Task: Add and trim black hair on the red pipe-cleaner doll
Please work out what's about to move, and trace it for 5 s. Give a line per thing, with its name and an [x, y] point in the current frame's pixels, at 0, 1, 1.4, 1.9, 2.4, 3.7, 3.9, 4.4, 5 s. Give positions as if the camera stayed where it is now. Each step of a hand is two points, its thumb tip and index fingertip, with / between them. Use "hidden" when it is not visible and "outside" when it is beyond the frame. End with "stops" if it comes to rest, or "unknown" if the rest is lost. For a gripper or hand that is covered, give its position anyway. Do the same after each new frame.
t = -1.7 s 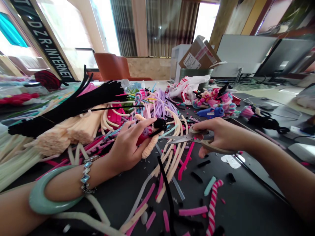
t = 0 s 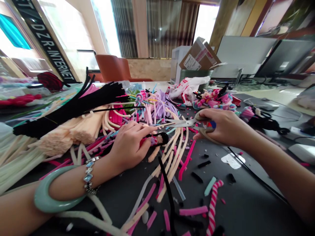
scissors with beige handles: [191, 123] [186, 134] [185, 136] [189, 122] [189, 124] [188, 137] stops
left hand: [149, 137]/[156, 129] [153, 138]/[154, 139] [154, 140]/[155, 141] [153, 154]/[153, 158] [153, 136]/[154, 137] [158, 147]/[155, 133] [158, 146]/[155, 134] stops
right hand: [196, 132]/[197, 121] [189, 141]/[192, 129] [190, 141]/[190, 130] [195, 130]/[197, 121] [192, 132]/[195, 123] [200, 137]/[198, 135] [201, 138]/[199, 136] [203, 139]/[203, 139] [199, 138]/[201, 137]

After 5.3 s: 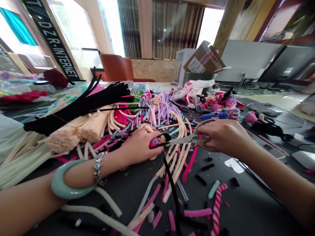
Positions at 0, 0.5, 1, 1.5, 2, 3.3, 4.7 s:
red pipe-cleaner doll: [156, 142] [156, 142] [152, 131] [149, 126] [149, 132] [155, 141] [155, 142]
scissors with beige handles: [191, 138] [192, 134] [191, 129] [191, 141] [195, 144] stops
long black pipe cleaner: [175, 195] [175, 195] [175, 195] [175, 195] [175, 195] [159, 167] [177, 129]
left hand: [162, 147]/[162, 137] [163, 146]/[161, 137] [159, 132]/[153, 125] [159, 130]/[143, 107] [165, 137]/[143, 115] [154, 127]/[155, 119] [167, 134]/[166, 140]
right hand: [203, 137]/[202, 137] [199, 137]/[200, 132] [198, 136]/[198, 132] [195, 137]/[197, 138] [190, 137]/[192, 141] [185, 151]/[180, 149] [196, 130]/[194, 134]

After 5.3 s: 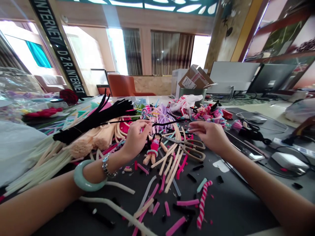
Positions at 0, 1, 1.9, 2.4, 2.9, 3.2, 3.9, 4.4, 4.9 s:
red pipe-cleaner doll: [155, 146] [155, 146] [155, 146] [155, 146] [154, 144] [157, 143] [167, 146] [169, 147] [170, 148]
long black pipe cleaner: [165, 124] [200, 131] [201, 137] [224, 113] [215, 139] [215, 139] [215, 144] stops
left hand: [150, 123]/[150, 133] [165, 139]/[164, 144] [172, 149]/[174, 153] [156, 130]/[158, 131] [157, 150]/[150, 144] [159, 147]/[157, 138] [166, 152]/[171, 141] stops
right hand: [197, 132]/[188, 126] [186, 130]/[181, 131] [178, 143]/[176, 140] [204, 114]/[204, 117] [183, 135]/[189, 136] [185, 135]/[187, 133] [183, 135]/[188, 133] [185, 135]/[185, 134] [188, 135]/[183, 136]

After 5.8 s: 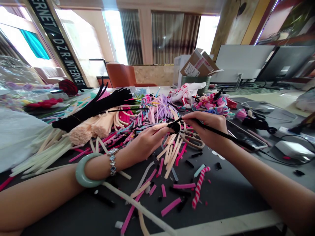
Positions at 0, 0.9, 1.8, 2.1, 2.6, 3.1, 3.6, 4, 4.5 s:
red pipe-cleaner doll: [168, 130] [167, 130] [161, 131] [161, 129] [160, 129] [161, 130] [163, 130] [162, 132] [166, 138]
long black pipe cleaner: [216, 131] [213, 130] [210, 132] [210, 137] [199, 145] [186, 159] [168, 155] [192, 133] [201, 132]
left hand: [161, 138]/[173, 128] [161, 136]/[172, 126] [163, 135]/[166, 123] [163, 134]/[164, 122] [163, 133]/[164, 121] [164, 135]/[165, 123] [166, 136]/[168, 124] [162, 136]/[165, 124] [164, 133]/[165, 128]
right hand: [188, 120]/[183, 120] [188, 118]/[183, 118] [189, 121]/[185, 122] [188, 121]/[184, 123] [184, 129]/[179, 129] [180, 133]/[175, 134] [177, 135]/[175, 136] [186, 124]/[180, 124] [181, 124]/[178, 121]

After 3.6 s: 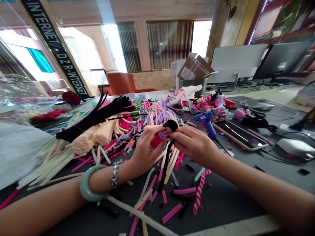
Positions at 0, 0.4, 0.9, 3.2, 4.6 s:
red pipe-cleaner doll: [160, 136] [160, 137] [164, 143] [150, 131] [149, 132]
long black pipe cleaner: [166, 161] [188, 137] [197, 136] [197, 155] [197, 155]
blue hot glue gun: [205, 117] [205, 117] [205, 117] [199, 109] [194, 129]
left hand: [164, 141]/[165, 129] [161, 141]/[163, 130] [162, 138]/[162, 133] [152, 132]/[150, 128] [153, 137]/[147, 127]
right hand: [174, 140]/[173, 141] [183, 128]/[177, 128] [178, 129]/[175, 126] [192, 119]/[191, 125] [183, 140]/[194, 149]

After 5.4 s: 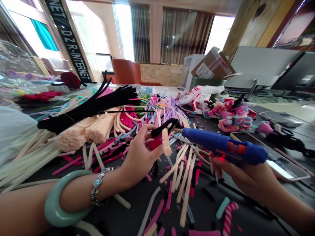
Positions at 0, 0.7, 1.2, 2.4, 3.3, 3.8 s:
blue hot glue gun: [226, 146] [227, 148] [230, 145] [230, 133] [227, 132] [226, 132]
right hand: [211, 161]/[212, 165] [209, 161]/[216, 166] [214, 157]/[221, 167] [226, 142]/[217, 152] [222, 141]/[220, 157] [221, 141]/[223, 159]

